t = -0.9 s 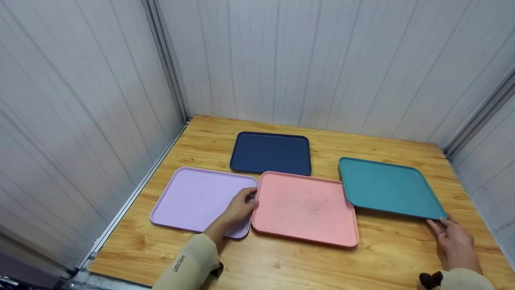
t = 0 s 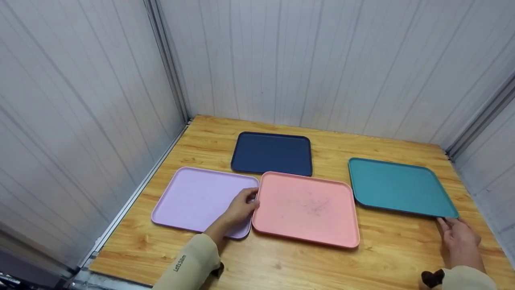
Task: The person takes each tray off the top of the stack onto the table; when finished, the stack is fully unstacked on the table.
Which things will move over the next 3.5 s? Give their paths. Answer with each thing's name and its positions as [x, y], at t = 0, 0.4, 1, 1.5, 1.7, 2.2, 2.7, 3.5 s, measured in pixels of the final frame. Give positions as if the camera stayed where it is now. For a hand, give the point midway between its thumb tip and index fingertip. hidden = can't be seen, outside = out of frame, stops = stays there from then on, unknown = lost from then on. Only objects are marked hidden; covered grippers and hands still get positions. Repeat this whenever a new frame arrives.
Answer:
pink tray: [306, 208] [306, 208] [306, 208] [306, 208] [306, 208] [306, 208] [307, 208] [316, 210]
right hand: [451, 214] [442, 214] [405, 209] [373, 207] [366, 208] [351, 211] [351, 216] [361, 215]

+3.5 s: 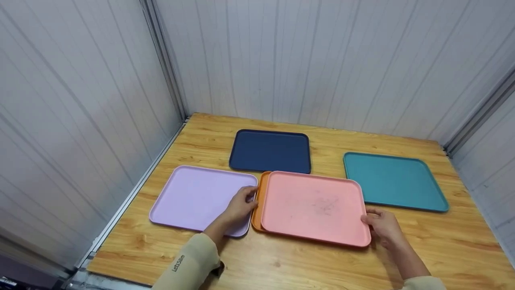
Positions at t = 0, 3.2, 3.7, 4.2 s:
pink tray: [315, 207] hidden [421, 248] [421, 248]

